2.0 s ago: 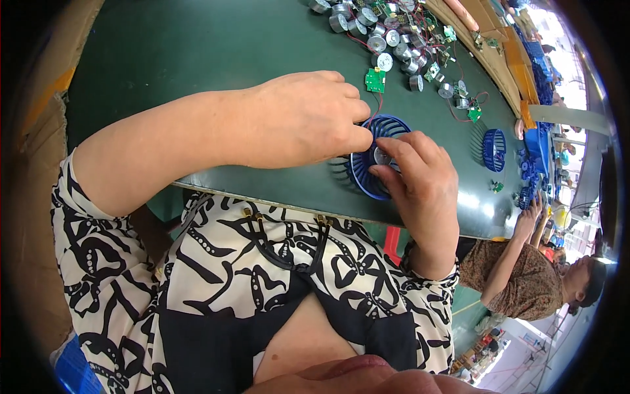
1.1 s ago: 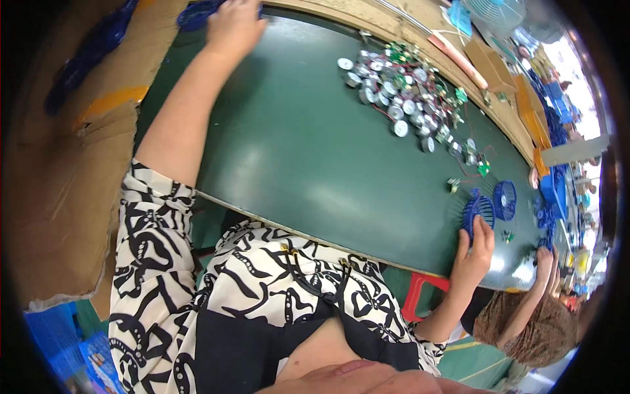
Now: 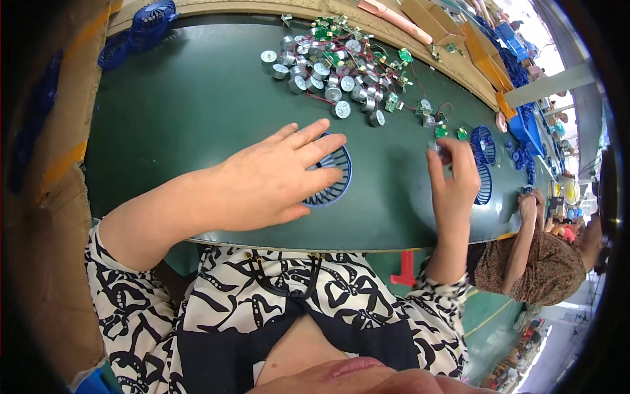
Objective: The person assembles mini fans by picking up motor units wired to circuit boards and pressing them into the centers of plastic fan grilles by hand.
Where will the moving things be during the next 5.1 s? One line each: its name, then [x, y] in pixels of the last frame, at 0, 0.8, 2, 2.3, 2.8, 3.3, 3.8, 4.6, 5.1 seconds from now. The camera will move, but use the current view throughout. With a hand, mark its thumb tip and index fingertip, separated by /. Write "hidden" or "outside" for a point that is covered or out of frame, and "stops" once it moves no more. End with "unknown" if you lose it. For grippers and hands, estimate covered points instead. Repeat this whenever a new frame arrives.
blue plastic fan grille: [323, 171] [351, 185] [345, 195] [371, 193] [468, 179] [492, 190] stops
blue plastic fan grille: [154, 19] [154, 19] [154, 19] [154, 19] [168, 15] [225, 40] [221, 54] [188, 6] [325, 154]
blue plastic fan grille: [150, 32] [150, 32] [150, 32] [150, 32] [173, 24] [226, 55] [222, 69] [203, 62] [203, 62]
silver motor wired to circuit board: [434, 149] [416, 193] [352, 189] [369, 185] [467, 177] [474, 182] [480, 187] stops
silver motor wired to circuit board: [428, 120] [428, 120] [428, 120] [428, 120] [428, 120] [428, 120] [429, 120] [427, 174] [416, 176]
left hand: [294, 208]/[334, 175] [301, 181]/[335, 168] [316, 197]/[328, 181] [230, 30]/[235, 1] [171, 37]/[158, 11] [220, 50]/[215, 29] [223, 55]/[235, 25] [164, 8]/outside [299, 125]/[308, 103]
right hand: [428, 154]/[437, 143] [404, 200]/[418, 189] [345, 236]/[352, 194] [363, 223]/[366, 190] [455, 187]/[464, 173] [450, 175]/[460, 158] [423, 123]/[431, 113] [407, 177]/[418, 172] [402, 192]/[410, 169]

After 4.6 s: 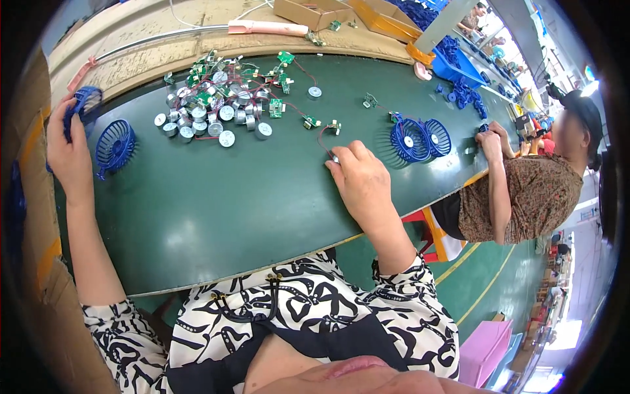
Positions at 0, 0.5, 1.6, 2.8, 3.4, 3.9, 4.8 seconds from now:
blue plastic fan grille: [83, 110] [219, 187] [256, 208] [287, 188] [414, 141] stops
blue plastic fan grille: [115, 147] [115, 147] [115, 147] [115, 147] [150, 149] [216, 184] [253, 197]
silver motor wired to circuit board: [336, 159] [322, 166] [246, 213] [271, 192] hidden hidden hidden
silver motor wired to circuit board: [314, 93] [314, 93] [314, 93] [314, 93] [314, 93] [364, 129] [243, 206]
left hand: [71, 116]/[71, 101] [196, 169]/[200, 147] [234, 228]/[234, 215] [220, 209]/[227, 181] [178, 171]/[187, 146] [222, 221]/[233, 180] [230, 218]/[236, 201]
right hand: [328, 168]/[335, 160] [328, 185]/[324, 161] [276, 218]/[269, 198] [305, 221]/[285, 189] [342, 97]/[350, 92] [362, 129]/[375, 127] [275, 207]/[262, 188]

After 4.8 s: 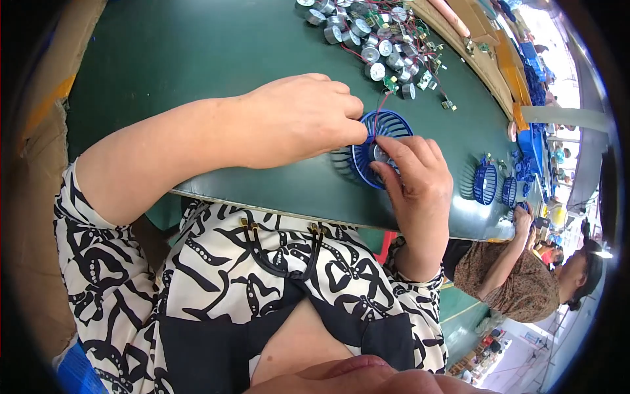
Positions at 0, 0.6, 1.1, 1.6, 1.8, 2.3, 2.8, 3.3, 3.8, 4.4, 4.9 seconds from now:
blue plastic fan grille: [382, 148] [381, 149] [387, 156] [383, 148] [385, 145] [455, 164] [481, 165] stops
blue plastic fan grille: outside outside outside outside outside [386, 51] [372, 143] [372, 138] [377, 155] [380, 160] [376, 169]
silver motor wired to circuit board: [381, 153] [380, 149] [382, 151] [385, 150] [386, 146] [467, 165] hidden hidden hidden [480, 164] [480, 164]
silver motor wired to circuit board: hidden hidden hidden hidden hidden hidden hidden [497, 124] [434, 151] [425, 165] [374, 168]
left hand: [324, 148]/[345, 136] [325, 144]/[341, 138] [335, 149]/[347, 141] outside outside [305, 78]/[331, 78] [319, 182]/[348, 159] [316, 172]/[341, 157] [316, 147]/[343, 142] [318, 146]/[344, 140] [327, 156]/[342, 148]
right hand: [377, 165]/[382, 142] [380, 164]/[379, 140] [367, 197]/[376, 155] [370, 184]/[377, 150] [370, 183]/[378, 148] [428, 184]/[452, 163] [443, 125]/[454, 105] [486, 113]/[488, 113] [467, 113]/[472, 105] [407, 172]/[426, 159] [367, 182]/[373, 157]

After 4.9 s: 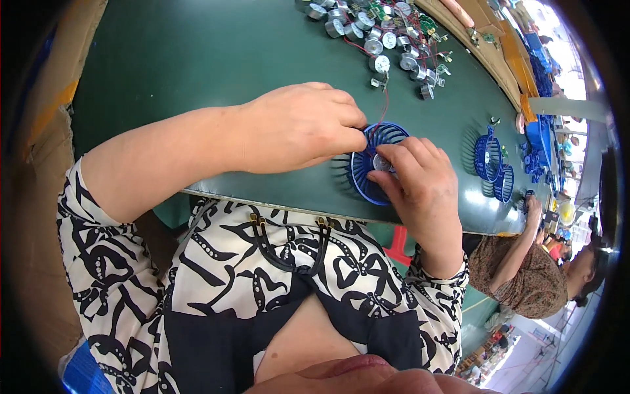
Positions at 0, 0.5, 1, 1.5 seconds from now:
blue plastic fan grille: [383, 164] [383, 166] [431, 149] [479, 154]
silver motor wired to circuit board: [381, 163] [380, 160] [429, 146] [478, 155]
left hand: [333, 152]/[348, 143] [333, 154]/[347, 145] [346, 144]/[395, 119] outside
right hand: [374, 177]/[380, 152] [364, 208]/[374, 164] [411, 175]/[425, 146] [361, 158]/[352, 125]

